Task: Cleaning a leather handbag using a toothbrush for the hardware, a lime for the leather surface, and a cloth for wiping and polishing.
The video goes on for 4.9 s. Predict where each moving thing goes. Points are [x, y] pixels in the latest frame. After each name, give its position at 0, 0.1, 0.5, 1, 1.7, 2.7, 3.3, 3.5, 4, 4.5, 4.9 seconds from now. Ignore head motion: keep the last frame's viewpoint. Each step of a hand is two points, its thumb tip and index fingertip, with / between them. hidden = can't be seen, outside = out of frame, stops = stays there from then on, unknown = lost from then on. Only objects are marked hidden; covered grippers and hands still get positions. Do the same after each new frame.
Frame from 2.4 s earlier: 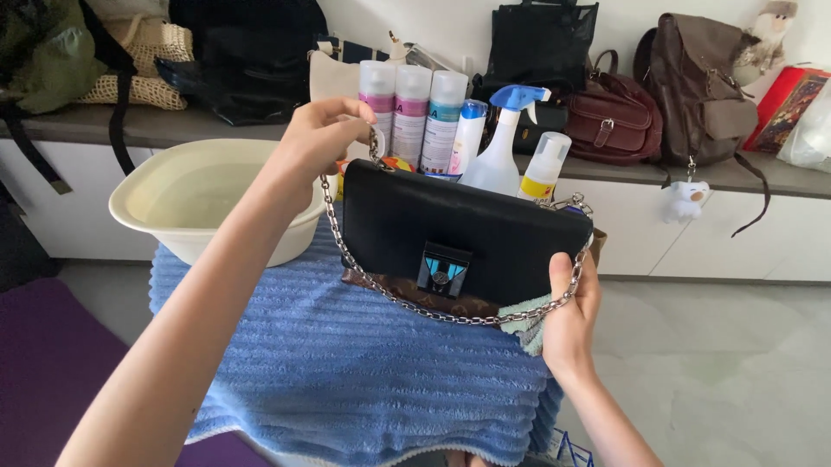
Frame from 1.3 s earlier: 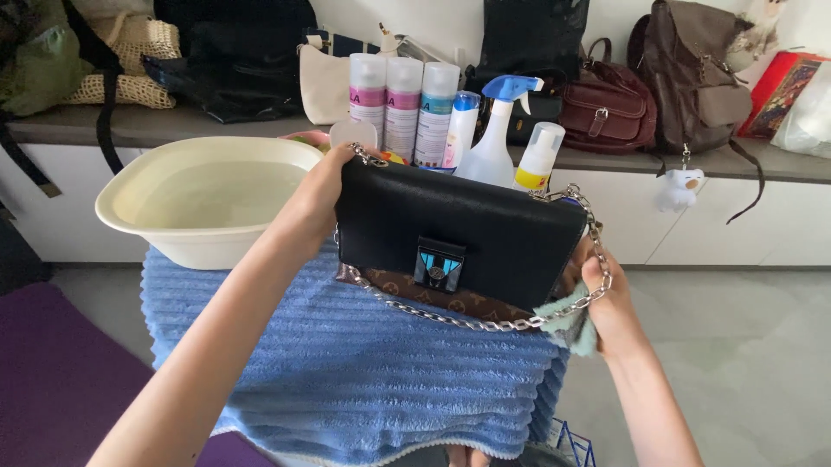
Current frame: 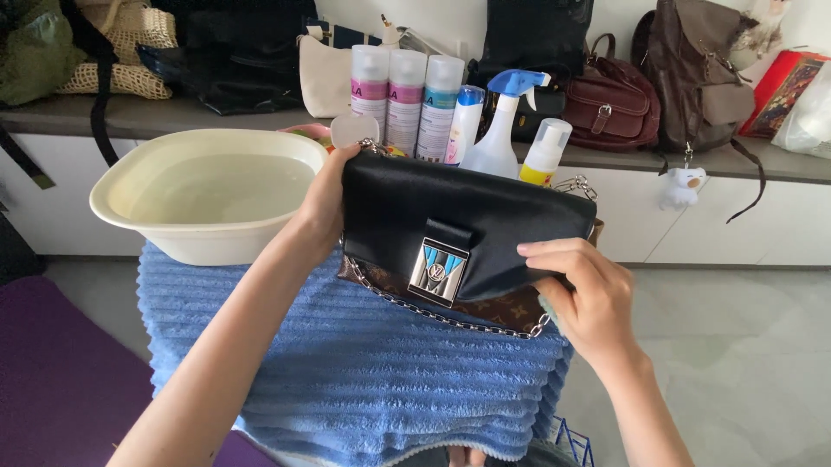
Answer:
brown monogram handbag with black flap: [465, 241] [463, 241] [464, 249] [466, 230] [464, 258] [452, 273] [461, 253] [451, 256] [463, 272] stops
small grey-green cloth: [548, 310] [543, 313] [560, 303] [631, 178] [605, 274] [494, 212] [392, 313] [461, 283] [541, 224] [540, 229] [524, 231]
left hand: [354, 147]/[347, 146] [351, 146]/[363, 155] [354, 151]/[324, 133] [346, 164]/[368, 147] [346, 151]/[344, 124] [385, 225]/[370, 211] [355, 249]/[363, 218] [361, 253]/[366, 223] stops
right hand: [540, 262]/[534, 265] [524, 264]/[528, 264] [624, 211]/[623, 222] [618, 89]/[632, 74] [545, 219]/[539, 232] [519, 215]/[506, 215] [405, 307]/[393, 314] [456, 280]/[457, 274] [568, 233]/[543, 220] [562, 247]/[546, 223] [539, 261]/[527, 212]

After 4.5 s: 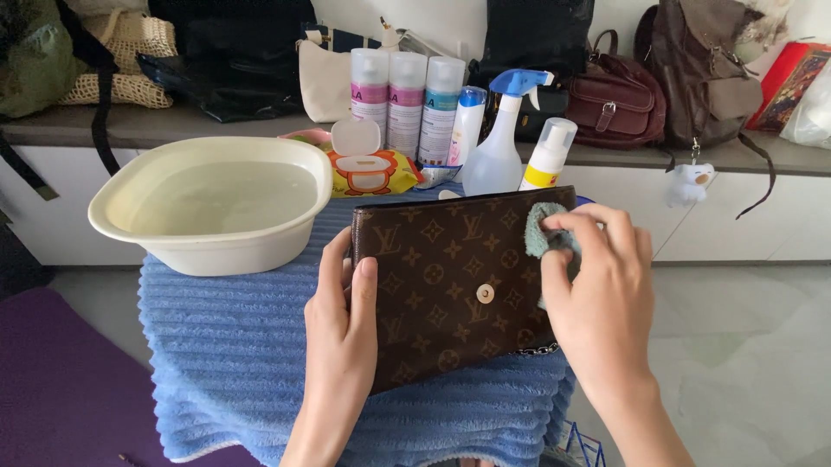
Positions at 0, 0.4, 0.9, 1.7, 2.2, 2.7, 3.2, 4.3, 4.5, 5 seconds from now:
brown monogram handbag with black flap: [464, 284] [463, 283] [474, 254] [430, 301] [426, 330] [462, 273] [467, 262] [446, 292] [455, 286] [454, 281]
small grey-green cloth: [545, 233] [529, 236] [386, 282] [422, 231] [388, 238] [409, 344] [401, 304] [475, 259] [565, 242] [450, 354]
left hand: [365, 261]/[368, 233] [364, 260]/[367, 231] [355, 261]/[367, 232] [355, 270]/[359, 239] [284, 285]/[364, 238] [279, 284]/[365, 244] [374, 272]/[356, 242] [362, 271]/[349, 251] stops
right hand: [569, 252]/[552, 227] [546, 266]/[532, 216] [419, 314]/[386, 285] [438, 256]/[430, 223] [408, 255]/[393, 213] [434, 350]/[414, 347] [414, 318]/[397, 301] [488, 269]/[478, 247] [577, 242]/[579, 220] [456, 346]/[467, 323]

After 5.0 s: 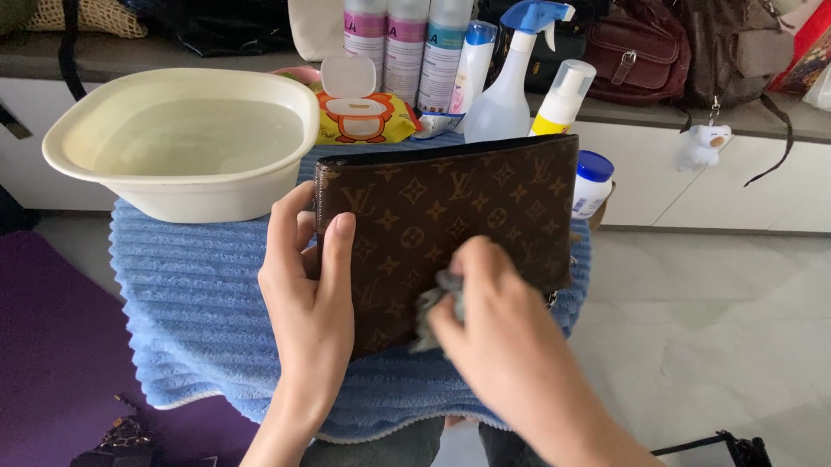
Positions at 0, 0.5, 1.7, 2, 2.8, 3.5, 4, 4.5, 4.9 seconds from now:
brown monogram handbag with black flap: [444, 233] [420, 243] [440, 241] [444, 238] [439, 240] [448, 216] [438, 242] [401, 297] [443, 243]
small grey-green cloth: [436, 311] [451, 206] [504, 192] [491, 272] [496, 188] [349, 298] [508, 176] [355, 206] [553, 177]
left hand: [339, 217]/[326, 195] [340, 218]/[327, 198] [339, 215]/[329, 196] [337, 215]/[327, 197] [350, 219]/[328, 196] [268, 230]/[319, 187] [275, 232]/[320, 184] [283, 232]/[325, 190] [357, 222]/[329, 196]
right hand: [443, 303]/[456, 280] [472, 222]/[457, 192] [519, 206]/[516, 176] [525, 259]/[537, 248] [520, 190]/[513, 161] [358, 303]/[349, 282] [516, 168]/[531, 141] [356, 216]/[351, 154] [570, 205]/[585, 137]

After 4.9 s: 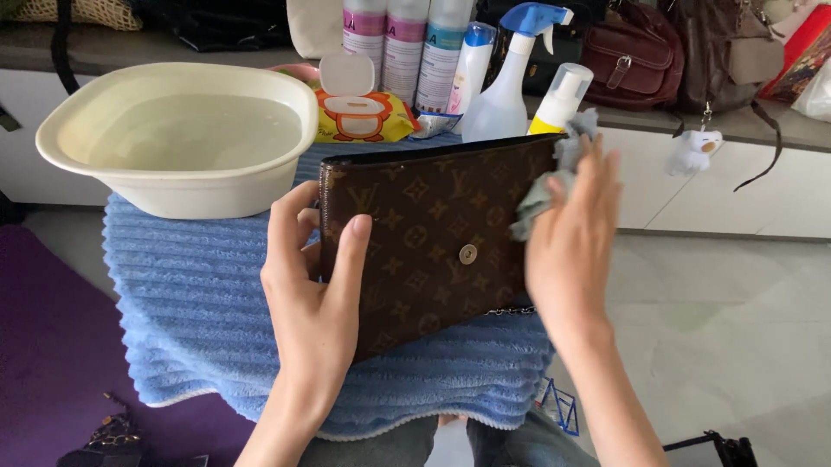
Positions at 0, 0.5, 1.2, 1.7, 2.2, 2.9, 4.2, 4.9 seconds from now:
brown monogram handbag with black flap: [444, 243] [456, 222] [403, 238] [447, 242] [502, 228] [442, 224] [449, 219] [427, 253]
small grey-green cloth: [552, 179] [303, 226] [420, 218] [505, 199] [369, 206] [355, 305] [393, 351] [429, 249]
left hand: [359, 220]/[331, 194] [266, 238]/[313, 192] [262, 240]/[325, 189] [260, 244]/[325, 192] [312, 222]/[324, 199] [254, 245]/[326, 194] [275, 234]/[325, 200] [270, 231]/[322, 202]
right hand: [568, 207]/[584, 140] [348, 303]/[310, 246] [415, 248]/[427, 204] [514, 205]/[513, 166] [404, 244]/[370, 203] [403, 299]/[367, 308] [423, 319]/[398, 342] [451, 253]/[436, 232]

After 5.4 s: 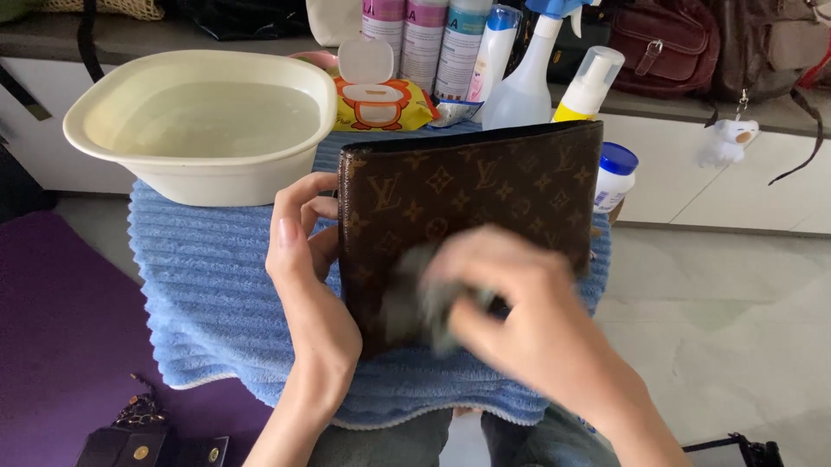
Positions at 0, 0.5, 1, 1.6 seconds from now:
brown monogram handbag with black flap: [467, 214] [470, 208] [427, 271] [467, 235]
small grey-green cloth: [426, 298] [420, 296] [462, 206] [603, 166]
left hand: [286, 223]/[340, 188] [289, 223]/[342, 188] [345, 216]/[346, 184] [369, 210]/[352, 188]
right hand: [457, 302]/[427, 287] [436, 311]/[406, 290] [472, 236]/[471, 197] [595, 195]/[604, 146]

